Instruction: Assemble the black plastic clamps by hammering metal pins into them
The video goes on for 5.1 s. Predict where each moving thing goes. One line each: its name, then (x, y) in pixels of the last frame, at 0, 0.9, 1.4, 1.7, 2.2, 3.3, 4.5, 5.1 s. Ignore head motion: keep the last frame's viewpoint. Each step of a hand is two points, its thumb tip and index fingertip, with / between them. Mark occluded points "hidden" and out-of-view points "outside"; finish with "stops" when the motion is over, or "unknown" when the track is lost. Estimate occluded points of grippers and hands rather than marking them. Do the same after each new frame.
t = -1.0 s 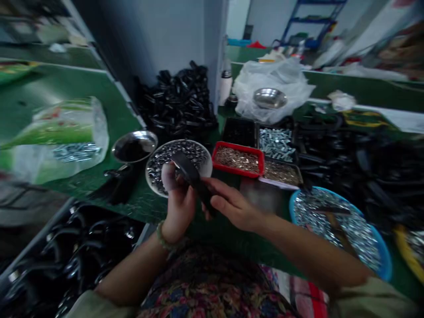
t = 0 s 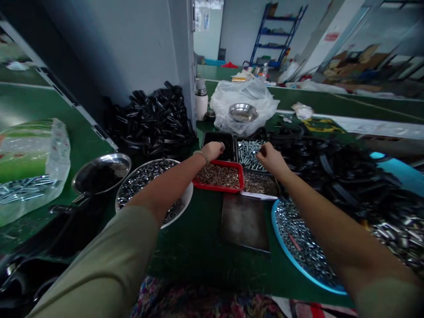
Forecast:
silver bolt: (263, 193) (259, 203) (256, 211) hidden hidden hidden (293, 253) (274, 243)
small black plastic knob: hidden hidden (247, 206) hidden hidden (322, 284) (303, 266) (286, 258)
left hand: (220, 154)/(220, 154) (236, 155)/(236, 154) (248, 209)/(247, 200) (244, 235)/(242, 217) (216, 240)/(220, 224) (310, 258)/(312, 245) (296, 253)/(293, 243) (275, 242)/(281, 233)
right hand: (258, 155)/(258, 151) (282, 205)/(287, 203) (253, 214)/(255, 208) (241, 230)/(241, 214) (219, 242)/(220, 226) (327, 292)/(319, 274) (306, 270)/(297, 259) (286, 263)/(281, 251)

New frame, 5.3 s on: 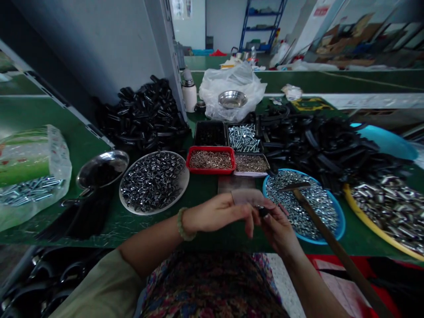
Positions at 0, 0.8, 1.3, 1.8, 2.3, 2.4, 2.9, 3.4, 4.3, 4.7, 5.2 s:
silver bolt: (258, 206) (253, 209) (243, 207) (242, 202) (250, 203) (253, 205) (238, 212) (242, 212) (249, 215) (248, 220) hidden
small black plastic knob: (263, 211) (262, 216) (250, 216) (249, 211) (255, 213) (259, 214) hidden hidden hidden hidden (259, 236)
black plastic clamp handle with housing: hidden hidden hidden hidden hidden (170, 138) (224, 204) (229, 202) (240, 209) (238, 212) (244, 223)
left hand: (251, 199)/(267, 197) (243, 206)/(245, 212) (239, 192)/(250, 186) (166, 145)/(153, 145) (181, 149)/(171, 144) (180, 143)/(170, 139) (235, 197)/(237, 195) (241, 203)/(236, 194) (251, 211)/(240, 201) (250, 222)/(243, 209) (256, 241)/(248, 213)
right hand: (265, 215)/(263, 208) (265, 217)/(258, 211) (252, 216)/(248, 212) (251, 211)/(247, 208) (259, 216)/(255, 210) (261, 216)/(258, 210) (252, 228)/(236, 221) (253, 230)/(238, 220) (257, 232)/(247, 221) (254, 240)/(244, 230) (264, 241)/(261, 227)

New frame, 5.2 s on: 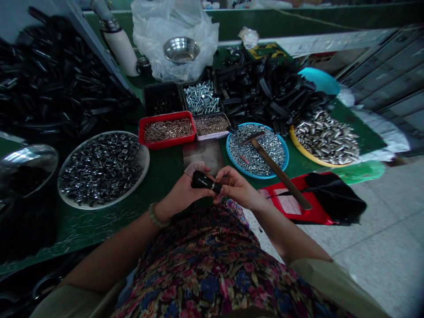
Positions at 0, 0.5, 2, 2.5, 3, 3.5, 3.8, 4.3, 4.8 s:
wooden-handled hammer: (277, 170) (277, 170) (277, 170) (277, 170) (235, 164) (261, 165) (238, 166) (269, 158) (272, 157)
small black plastic knob: (217, 187) (205, 177) hidden hidden hidden hidden hidden hidden hidden
black plastic clamp handle with housing: (203, 181) (196, 172) (201, 161) (201, 161) (201, 160) (203, 161) (203, 161) (204, 145) (203, 147)
left hand: (215, 192)/(208, 171) (207, 183)/(198, 154) (202, 169)/(201, 151) (202, 168)/(200, 151) (203, 168)/(200, 149) (203, 167)/(204, 153) (203, 168)/(200, 154) (198, 135)/(208, 142) (212, 145)/(199, 131)
right hand: (220, 190)/(219, 179) (206, 179)/(214, 175) (207, 151)/(204, 152) (211, 155)/(209, 151) (229, 156)/(223, 149) (249, 152)/(248, 142) (223, 156)/(217, 144) (256, 146)/(255, 137) (343, 133)/(340, 127)

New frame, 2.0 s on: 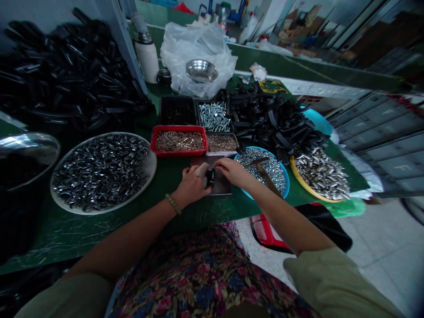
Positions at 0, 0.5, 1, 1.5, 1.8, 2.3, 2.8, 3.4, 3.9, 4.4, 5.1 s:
wooden-handled hammer: (270, 183) (270, 183) (246, 187) (268, 190) (251, 190) (273, 184) stops
black plastic clamp handle with housing: (209, 178) (210, 177) (209, 177) (209, 177) (210, 178) (217, 164) (214, 165) (214, 175) stops
left hand: (209, 185)/(210, 167) (209, 185)/(210, 167) (210, 185)/(210, 165) (210, 183)/(213, 170) (210, 184)/(209, 170) (216, 154)/(222, 161) (225, 165)/(214, 148) (226, 176)/(214, 158) (230, 179)/(215, 160) (231, 179)/(215, 158) (227, 180)/(217, 147)
right hand: (217, 168)/(213, 169) (220, 173)/(217, 168) (240, 178)/(234, 169) (257, 176)/(256, 166) (236, 178)/(230, 164) (261, 170)/(261, 161) (338, 172)/(335, 165) (317, 162)/(317, 159) (303, 170)/(302, 165) (328, 159)/(332, 160) (236, 167)/(238, 171)

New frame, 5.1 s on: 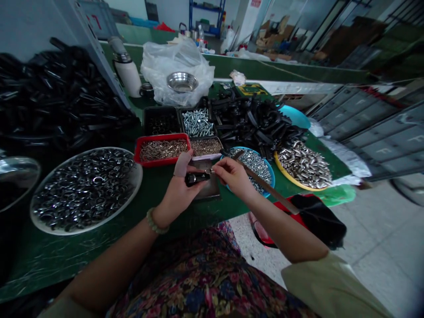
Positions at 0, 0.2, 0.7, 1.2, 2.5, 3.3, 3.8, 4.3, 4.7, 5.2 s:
wooden-handled hammer: (260, 181) (260, 181) (260, 181) (260, 181) (260, 181) (260, 181) (260, 181) (260, 181) (259, 180) (240, 190)
black plastic clamp handle with housing: (195, 178) (194, 179) (195, 180) (190, 172) (191, 180) (187, 189) (187, 189) (192, 186) (198, 187) (198, 187)
shiny metal spring: (209, 171) (208, 174) (202, 171) (197, 169) hidden (205, 182) (205, 182) (205, 180) stops
curved black plastic clamp handle: hidden hidden hidden (230, 145) (203, 199) (190, 175) (190, 175) (196, 173) (201, 172) (200, 172)
left hand: (206, 181)/(193, 151) (204, 181)/(193, 152) (206, 183)/(209, 173) (198, 174)/(195, 170) (198, 182)/(197, 180) (169, 140)/(173, 139) (173, 141)/(173, 132) (192, 172)/(193, 158) (198, 175)/(205, 163) (193, 189)/(198, 179)
right hand: (212, 168)/(216, 171) (210, 167)/(213, 171) (201, 169)/(205, 174) (229, 148)/(228, 142) (206, 173)/(204, 186) (179, 144)/(179, 148) (209, 167)/(204, 168) (210, 177)/(209, 179) (242, 170)/(244, 165) (225, 179)/(221, 168)

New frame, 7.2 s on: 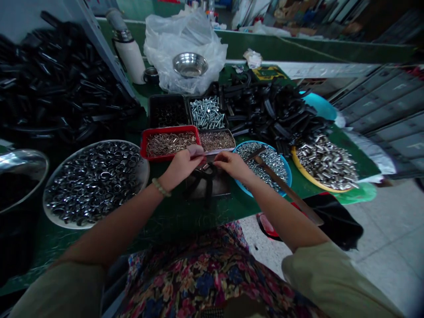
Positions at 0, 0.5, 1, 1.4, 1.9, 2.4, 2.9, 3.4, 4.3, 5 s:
wooden-handled hammer: (280, 183) (280, 183) (280, 183) (280, 183) (280, 183) (279, 181) (231, 182) (232, 186) (255, 190) (255, 196)
black plastic clamp handle with housing: (195, 179) (200, 173) (200, 172) (199, 173) (198, 175) (200, 173) (199, 173) (196, 173) (196, 182) (203, 174)
left hand: (204, 156)/(207, 157) (203, 172)/(202, 172) (204, 182)/(205, 177) (204, 184)/(205, 179) (203, 185)/(205, 180) (202, 185)/(205, 177) (202, 185)/(205, 179) (202, 186)/(205, 180) (214, 132)/(215, 131) (210, 173)/(207, 175)
right hand: (215, 165)/(214, 163) (213, 160)/(211, 163) (210, 162)/(210, 163) (213, 165)/(211, 166) (212, 166)/(211, 167) (267, 172)/(270, 164) (228, 174)/(221, 161) (230, 174)/(224, 161) (247, 177)/(244, 165) (245, 181)/(241, 170)

